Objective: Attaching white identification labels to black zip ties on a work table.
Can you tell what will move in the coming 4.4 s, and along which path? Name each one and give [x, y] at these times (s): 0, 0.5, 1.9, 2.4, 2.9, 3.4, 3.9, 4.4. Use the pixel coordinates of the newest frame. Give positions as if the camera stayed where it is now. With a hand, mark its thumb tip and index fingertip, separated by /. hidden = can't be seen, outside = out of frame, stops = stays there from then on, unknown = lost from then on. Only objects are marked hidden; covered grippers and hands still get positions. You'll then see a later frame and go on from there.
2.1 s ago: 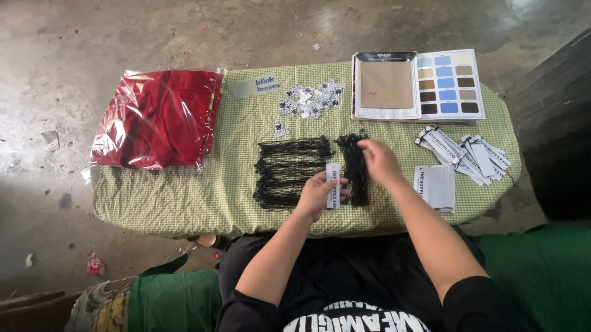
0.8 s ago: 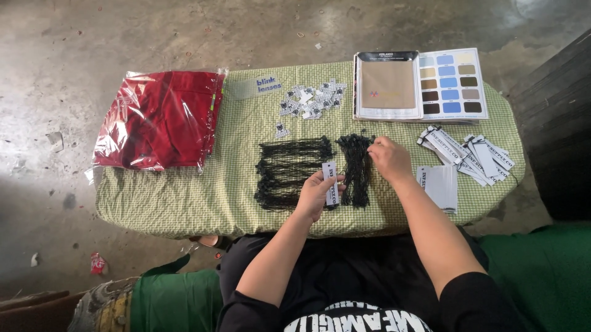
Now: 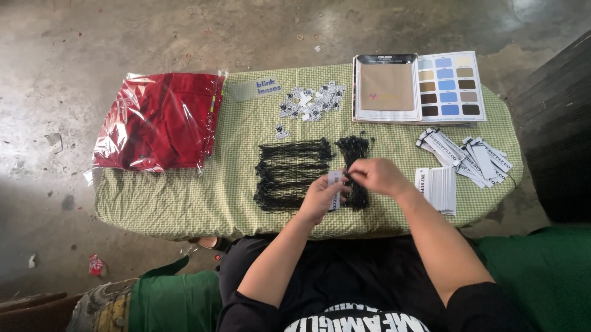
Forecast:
black zip tie: [348, 173] [369, 161] [345, 177] [341, 177] [341, 178] hidden hidden hidden
right hand: [352, 176]/[350, 176] [377, 159]/[377, 160] [348, 170]/[346, 174] [345, 172]/[344, 176] [343, 176]/[342, 178] [340, 181]/[340, 181] [334, 187]/[337, 186] [342, 177]/[344, 179]

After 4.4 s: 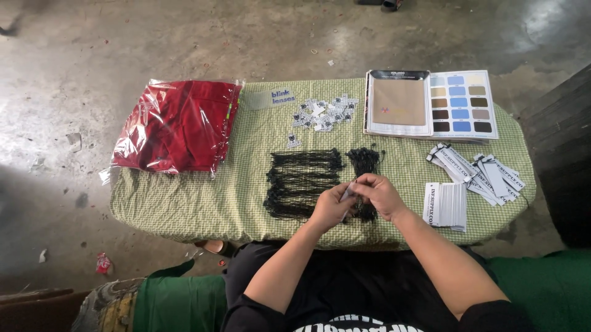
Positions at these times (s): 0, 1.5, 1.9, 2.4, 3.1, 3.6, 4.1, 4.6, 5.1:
white printed label: [347, 194] [343, 202] [340, 199] [349, 198] [339, 185] [340, 192] [344, 192] [335, 198] [335, 199]
left hand: [356, 198]/[354, 184] [346, 188]/[352, 192] [341, 186]/[347, 189] [350, 189]/[342, 174] [344, 189]/[337, 169] [337, 181]/[340, 172] [341, 188]/[346, 179] [338, 184]/[347, 185] [338, 184]/[343, 187]
right hand: [352, 187]/[354, 189] [353, 185]/[351, 168] [350, 186]/[348, 186] [362, 184]/[358, 187] [352, 180]/[349, 171] [356, 180]/[353, 180] [352, 183]/[347, 183] stops

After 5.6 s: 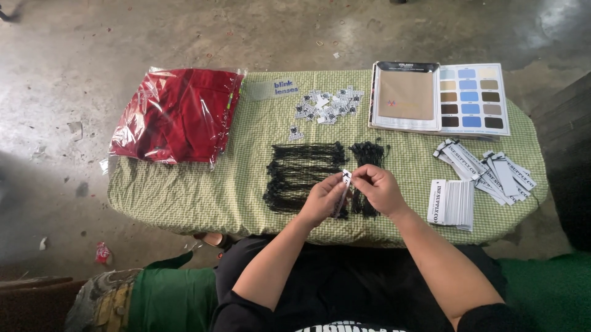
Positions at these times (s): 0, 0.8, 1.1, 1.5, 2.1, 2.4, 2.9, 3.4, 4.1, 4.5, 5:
left hand: [345, 184]/[350, 179] [346, 182]/[356, 183] [338, 180]/[338, 171] [339, 182]/[336, 167] [332, 177]/[340, 172] [332, 176]/[339, 173] [333, 176]/[336, 172] [344, 189]/[338, 171] [338, 177]/[344, 179] [340, 184]/[342, 173] [338, 180]/[346, 178]

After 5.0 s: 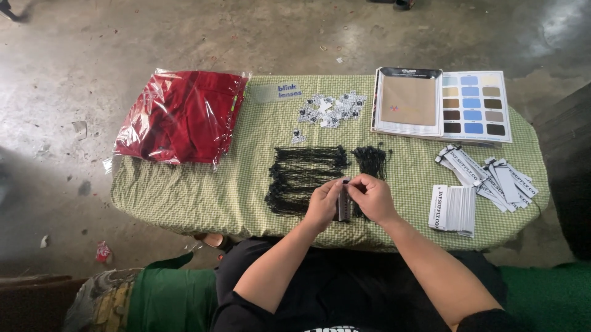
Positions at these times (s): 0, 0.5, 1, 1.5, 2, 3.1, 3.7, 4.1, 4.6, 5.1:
white printed label: [344, 199] [338, 201] [339, 201] [339, 201] [340, 202] [402, 168] [515, 169] [518, 177] stops
black zip tie: [345, 182] [343, 181] [342, 182] [342, 182] [342, 183] [388, 155] hidden hidden hidden hidden
white printed label: hidden hidden hidden hidden hidden hidden hidden [438, 205] [443, 205] [451, 207]
left hand: [339, 183]/[348, 182] [335, 179]/[345, 183] [345, 188]/[347, 190] [346, 193]/[344, 195] [334, 181]/[345, 188] [326, 174]/[336, 171] [326, 173]/[336, 169] [327, 178]/[335, 175] [324, 177]/[332, 174] [332, 181]/[338, 178]
right hand: [348, 184]/[346, 189] [350, 183]/[348, 185] [354, 182]/[350, 186] [345, 192]/[346, 190] [350, 190]/[348, 179] [409, 170]/[401, 162] [509, 173]/[517, 168] [433, 189]/[448, 181] [447, 183]/[449, 186] [462, 186]/[454, 187]

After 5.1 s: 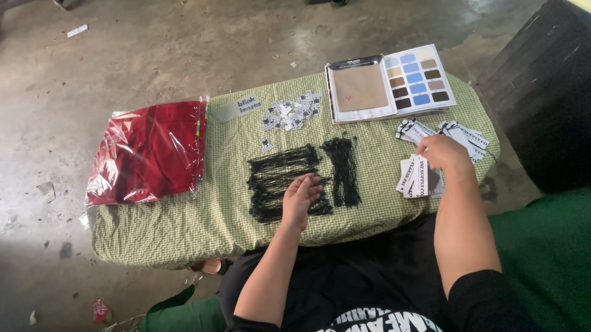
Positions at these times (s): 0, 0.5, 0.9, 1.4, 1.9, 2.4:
white printed label: [420, 175] [356, 189] [314, 191] [317, 191] [315, 190] [323, 192]
left hand: [307, 178]/[312, 174] [328, 185]/[330, 179] [316, 183]/[320, 179] stops
right hand: [425, 154]/[419, 156] [355, 168]/[348, 165] [360, 149]/[356, 148] [351, 132]/[347, 126] [359, 130]/[361, 134] [338, 189]/[335, 189]

